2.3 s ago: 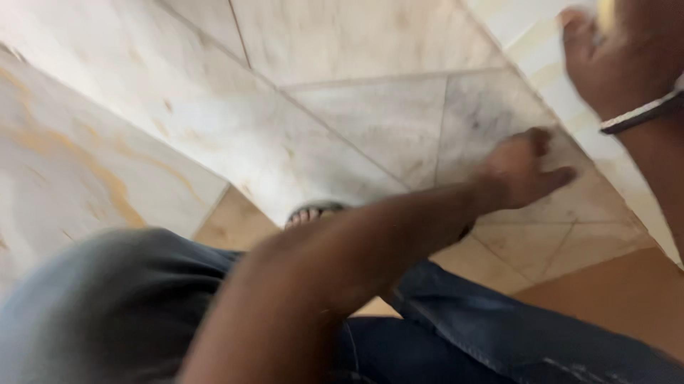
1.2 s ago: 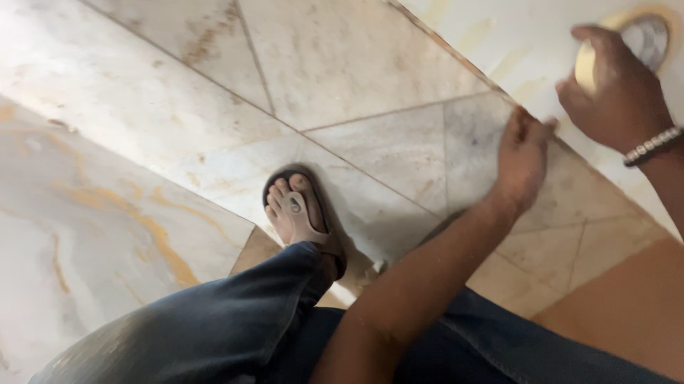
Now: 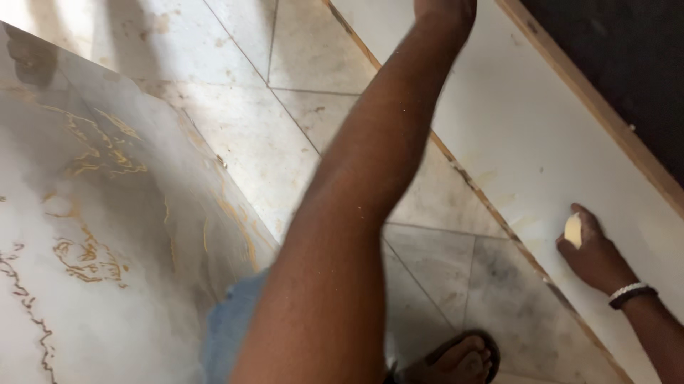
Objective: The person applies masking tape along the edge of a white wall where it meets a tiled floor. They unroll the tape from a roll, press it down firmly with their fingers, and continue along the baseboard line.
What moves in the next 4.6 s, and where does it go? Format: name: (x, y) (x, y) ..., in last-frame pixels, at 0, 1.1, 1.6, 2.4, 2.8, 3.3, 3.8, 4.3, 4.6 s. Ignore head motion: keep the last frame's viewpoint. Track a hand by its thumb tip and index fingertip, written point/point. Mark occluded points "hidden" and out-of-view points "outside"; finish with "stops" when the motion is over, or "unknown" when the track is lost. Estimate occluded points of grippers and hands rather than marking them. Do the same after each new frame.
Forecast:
roll of masking tape: (574, 230) (414, 176) (399, 176) (408, 167) (409, 166) (392, 204) (398, 154) (388, 145) (389, 144)
right hand: (558, 240)/(578, 205) (416, 173)/(423, 148) (421, 154)/(417, 154) (432, 148)/(434, 150) (422, 151)/(427, 154) (411, 187)/(404, 179) (406, 150)/(410, 133) (412, 121)/(406, 122) (413, 124)/(410, 123)

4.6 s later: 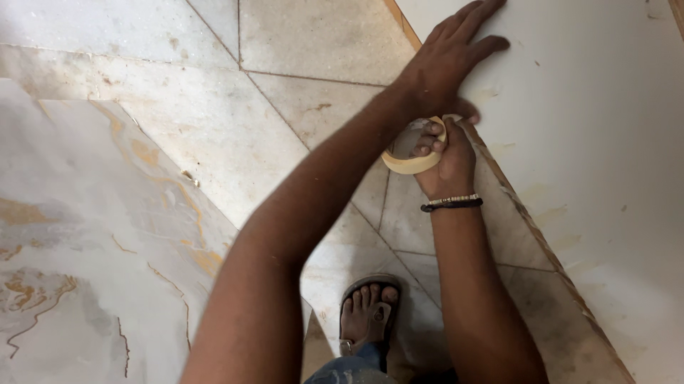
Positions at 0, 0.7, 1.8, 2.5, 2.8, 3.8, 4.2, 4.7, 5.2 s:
roll of masking tape: (414, 145) (411, 137) (534, 128) (586, 102) (574, 78) (512, 14) outside (442, 48) (383, 91)
left hand: (470, 117)/(506, 37) (466, 106)/(505, 50) (475, 154)/(457, 112) (382, 125)/(367, 98) (388, 121)/(374, 100) (282, 152)/(255, 138) (348, 169)/(296, 144) (326, 36)/(315, 9) (382, 67)/(376, 52)
right hand: (449, 117)/(447, 118) (445, 116)/(452, 121) (454, 153)/(472, 98) (498, 124)/(545, 58) (463, 109)/(538, 33) (429, 17)/outside (422, 11)/outside (422, 73)/outside (382, 118)/(393, 34)

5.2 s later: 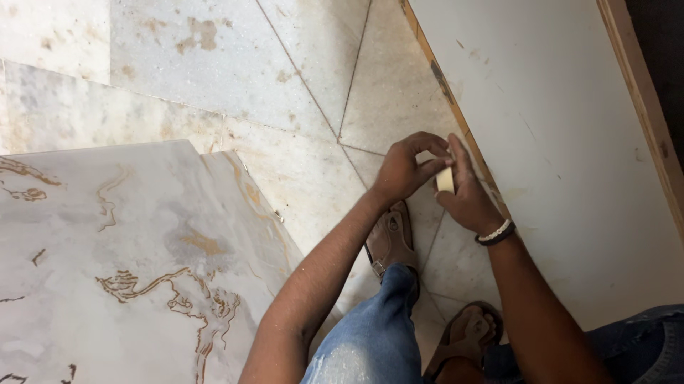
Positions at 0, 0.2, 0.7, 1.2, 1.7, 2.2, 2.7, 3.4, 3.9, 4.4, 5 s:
roll of masking tape: (445, 176) (432, 179) (428, 210) (448, 198) (442, 188) (444, 193) (568, 129) (585, 135) (476, 108) (420, 175) (447, 167)
left hand: (450, 164)/(445, 151) (440, 153)/(436, 149) (494, 163)/(489, 161) (510, 162)/(516, 149) (481, 177)/(514, 132) (487, 165)/(508, 144) (475, 168)/(453, 123) (516, 205)/(487, 165) (468, 135)/(439, 82) (444, 145)/(434, 142) (480, 118)/(500, 101)
right hand: (439, 193)/(454, 135) (433, 189)/(443, 146) (452, 174)/(443, 175) (466, 156)/(459, 160) (466, 168)/(473, 168) (471, 158)/(475, 172) (527, 144)/(521, 134) (507, 157)/(562, 102) (449, 123)/(487, 69) (435, 159)/(426, 139) (466, 126)/(447, 116)

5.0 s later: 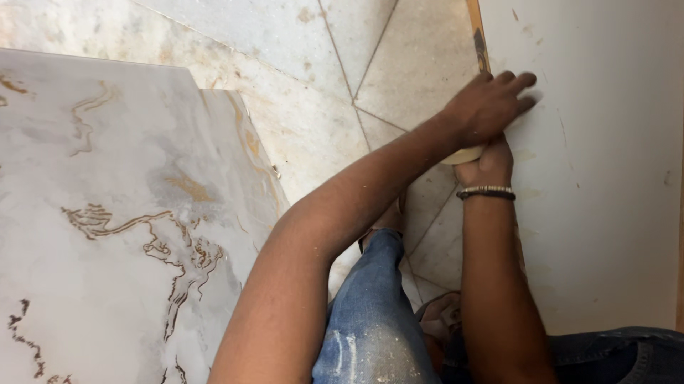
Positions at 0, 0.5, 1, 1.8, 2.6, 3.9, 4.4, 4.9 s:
roll of masking tape: (462, 153) (466, 148) (460, 140) (466, 151) (467, 154) (628, 110) (633, 115) (472, 139)
left hand: (512, 105)/(538, 90) (510, 114)/(514, 101) (513, 133)/(547, 75) (502, 138)/(548, 68) (499, 140)/(550, 68) (522, 129)/(496, 144) (520, 128)/(494, 106) (477, 124)/(468, 115)
right hand: (493, 111)/(476, 96) (504, 105)/(488, 95) (500, 116)/(493, 118) (487, 116)/(488, 125) (471, 122)/(481, 127) (580, 124)/(614, 86) (593, 113)/(660, 91) (457, 143)/(509, 111)

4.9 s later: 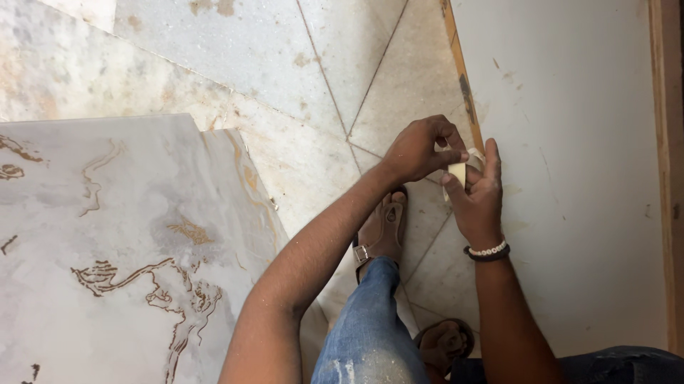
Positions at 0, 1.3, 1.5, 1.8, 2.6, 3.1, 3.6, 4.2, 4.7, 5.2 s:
roll of masking tape: (461, 173) (468, 174) (465, 174) (465, 174) (463, 174) (453, 168) (474, 153) (593, 134) (601, 135) (593, 135)
left hand: (464, 160)/(456, 151) (436, 149)/(432, 142) (425, 136)/(427, 138) (423, 138)/(429, 129) (419, 125)/(415, 119) (430, 132)/(422, 118) (458, 122)/(458, 127) (479, 126)/(476, 127) (483, 138)/(476, 133) (468, 127)/(457, 120)
right hand: (447, 176)/(495, 145) (469, 175)/(485, 146) (464, 181)/(487, 148) (461, 181)/(488, 147) (458, 182)/(484, 147) (445, 183)/(477, 139) (475, 168)/(477, 126) (510, 130)/(518, 140) (516, 136)/(528, 142) (508, 136)/(523, 147)

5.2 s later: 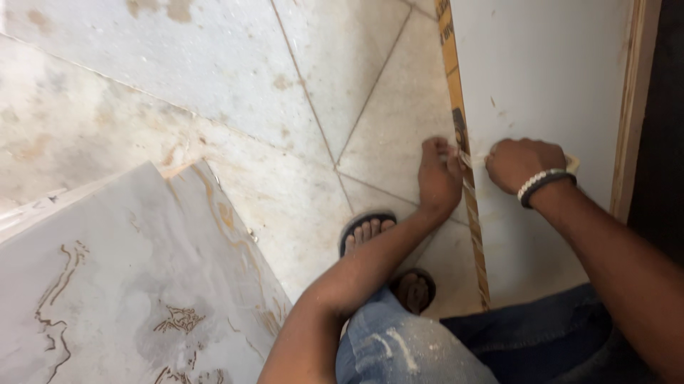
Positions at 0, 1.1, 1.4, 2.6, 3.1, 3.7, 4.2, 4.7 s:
roll of masking tape: (566, 164) (534, 176) (556, 159) hidden hidden hidden (545, 97) (527, 81)
left hand: (454, 150)/(443, 141) (480, 205)/(457, 154) (475, 183)/(457, 150) (452, 108)/(448, 116) (458, 108)/(443, 103) (481, 111)/(466, 123) (488, 108)/(472, 107) (497, 123)/(468, 102)
right hand: (490, 159)/(500, 167) (500, 199)/(480, 156) (521, 167)/(538, 120) (490, 122)/(499, 132) (504, 116)/(503, 119) (502, 119)/(518, 135) (498, 124)/(509, 125) (498, 91)/(514, 66)

